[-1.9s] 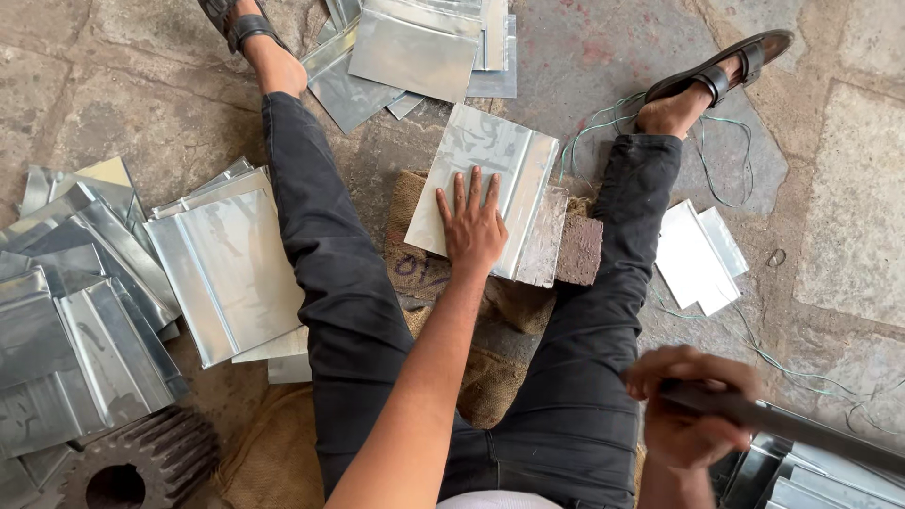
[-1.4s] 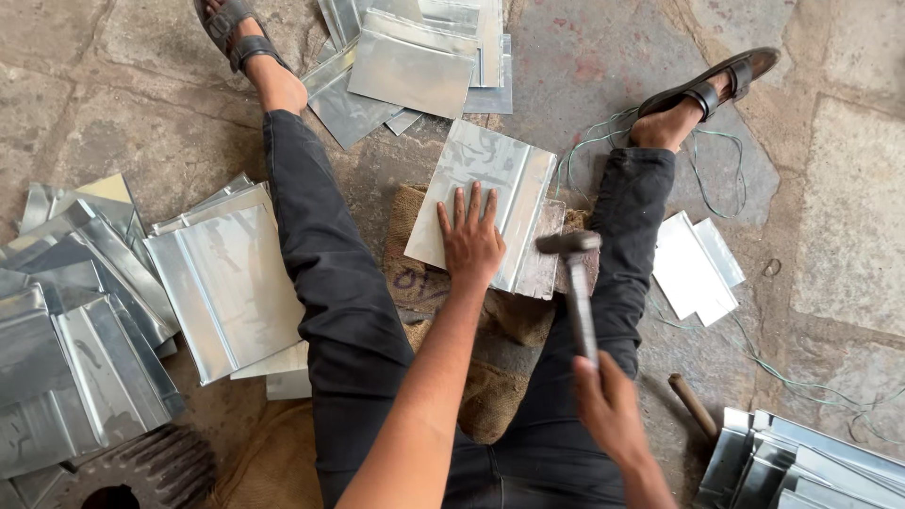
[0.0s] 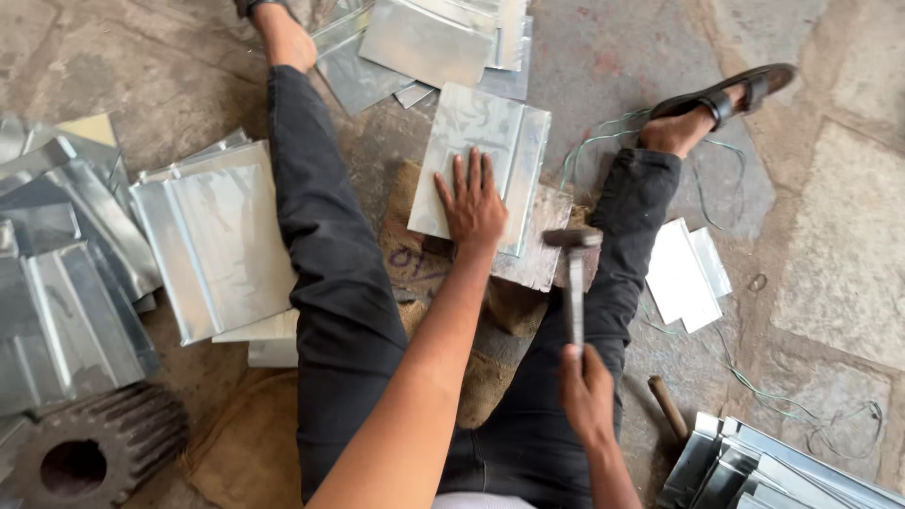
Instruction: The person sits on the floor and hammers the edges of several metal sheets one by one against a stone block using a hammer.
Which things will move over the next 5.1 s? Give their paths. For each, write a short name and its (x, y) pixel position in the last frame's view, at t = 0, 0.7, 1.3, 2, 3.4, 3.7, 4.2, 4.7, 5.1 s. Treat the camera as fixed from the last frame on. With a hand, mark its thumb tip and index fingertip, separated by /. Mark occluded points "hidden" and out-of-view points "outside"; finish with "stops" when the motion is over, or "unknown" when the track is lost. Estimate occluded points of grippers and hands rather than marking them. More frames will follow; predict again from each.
ball-peen hammer: (574, 286) (725, 258) (634, 236) (582, 233) (652, 280) (657, 215) (602, 213) (590, 236) (563, 260)
ridged metal sheet: (479, 170) (481, 168) (481, 172) (480, 175) (478, 204) (476, 195) (474, 205) stops
left hand: (494, 181)/(482, 143) (494, 199)/(490, 162) (495, 193)/(489, 155) (499, 193)/(492, 154) (507, 208)/(503, 167) (506, 206)/(502, 163) (509, 206)/(503, 165) (510, 211)/(503, 170) (504, 207)/(501, 169)
right hand: (569, 342)/(563, 359) (658, 348)/(627, 341) (601, 303)/(585, 312) (583, 283)/(575, 303) (595, 304)/(613, 290) (653, 297)/(628, 308) (601, 271)/(587, 291) (587, 293)/(575, 313) (570, 307)/(561, 326)

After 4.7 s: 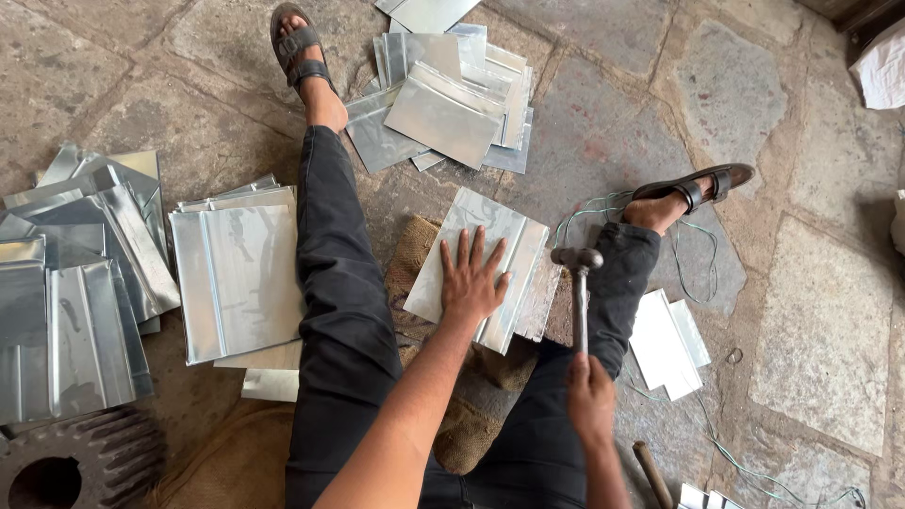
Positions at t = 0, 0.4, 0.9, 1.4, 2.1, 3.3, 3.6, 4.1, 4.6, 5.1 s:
ball-peen hammer: (580, 301) (555, 323) (551, 330) (553, 332) (556, 328) (554, 358) (690, 348) (553, 339) (612, 331) (761, 364)
ridged metal sheet: (477, 269) (473, 273) (479, 268) (482, 268) (491, 238) (503, 238) (508, 237) (509, 240) (508, 235) (507, 230)
left hand: (507, 275)/(501, 239) (502, 271)/(500, 239) (493, 279)/(495, 250) (490, 294)/(487, 262) (501, 264)/(492, 229) (489, 256)/(443, 229) stops
right hand: (578, 354)/(567, 375) (562, 367)/(555, 387) (556, 372)/(546, 394) (557, 372)/(548, 394) (555, 374)/(550, 394) (544, 383)/(538, 389) (628, 403)/(613, 384) (564, 377)/(559, 392) (577, 366)/(575, 360) (681, 392)/(644, 362)

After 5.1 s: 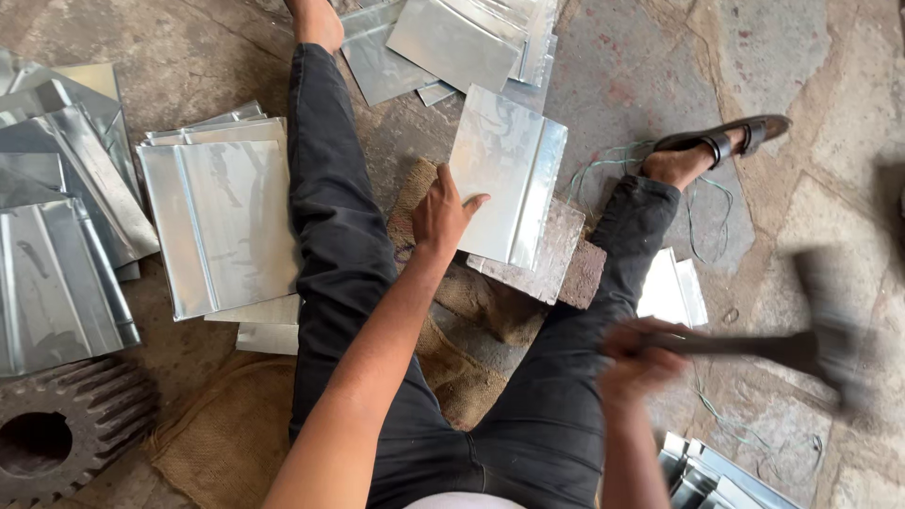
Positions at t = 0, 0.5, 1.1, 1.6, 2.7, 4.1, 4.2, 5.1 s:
ball-peen hammer: (764, 348) (698, 271) (576, 272) (543, 277) (580, 303) (558, 291) (555, 290) (572, 307)
ridged metal sheet: (503, 177) (503, 185) (496, 178) (495, 182) (491, 180) (466, 191) (453, 199) (499, 245)
left hand: (486, 201)/(439, 170) (484, 201)/(439, 175) (479, 200)/(435, 177) (480, 197)/(434, 172) (472, 197)/(428, 172) (438, 201)/(406, 196) (421, 212)/(401, 213) (473, 278)/(520, 281)
right hand: (678, 369)/(639, 333) (650, 329)/(630, 321) (567, 306)/(563, 306) (559, 314)/(557, 314) (567, 343)/(564, 335) (557, 319)/(537, 325) (558, 318)/(535, 325) (591, 336)/(548, 338)

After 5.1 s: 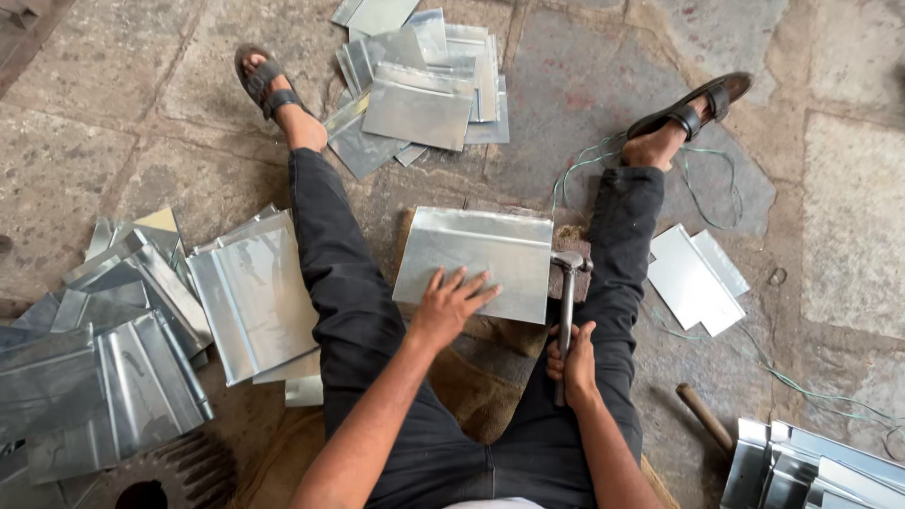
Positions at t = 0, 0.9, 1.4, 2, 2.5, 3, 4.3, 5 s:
ball-peen hammer: (567, 303) (572, 303) (579, 306) (580, 298) (578, 299) (553, 317) (563, 266) (556, 265)
ridged metal sheet: (475, 263) (457, 250) (463, 268) (461, 257) (464, 240) (465, 237) stops
left hand: (462, 298)/(502, 290) (478, 303)/(474, 318) (441, 314)/(426, 295) (485, 255)/(464, 224) (490, 234)/(478, 207) stops
right hand: (592, 326)/(554, 338) (568, 323)/(551, 331) (573, 322)/(561, 333) (573, 316)/(562, 327) (562, 328)/(563, 331) (540, 357)/(547, 357) (569, 303)/(566, 325) (562, 300)/(568, 310)

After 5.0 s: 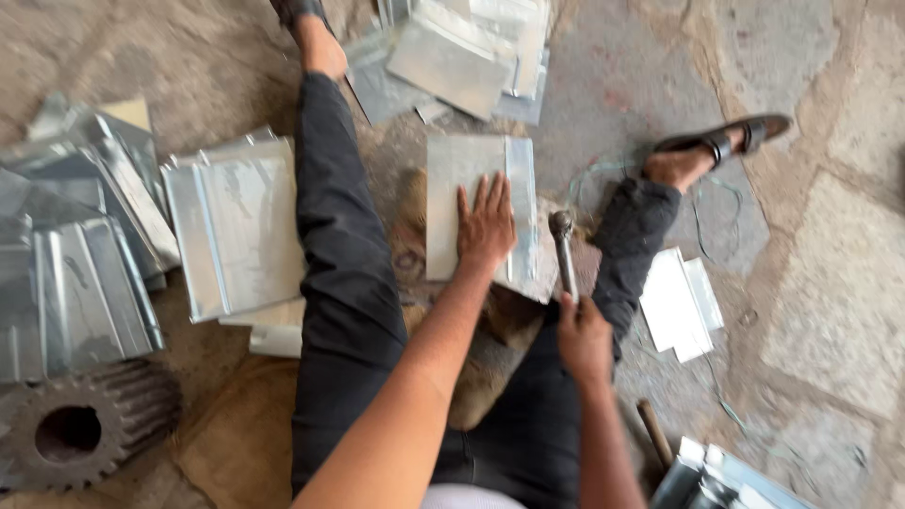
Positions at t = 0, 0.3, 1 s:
ball-peen hammer: (567, 263) (567, 285) (609, 260)
left hand: (508, 215)/(502, 181) (511, 228)/(507, 191) (510, 247)/(510, 209)
right hand: (567, 301)/(567, 311) (562, 322)/(550, 346) (603, 304)/(583, 324)

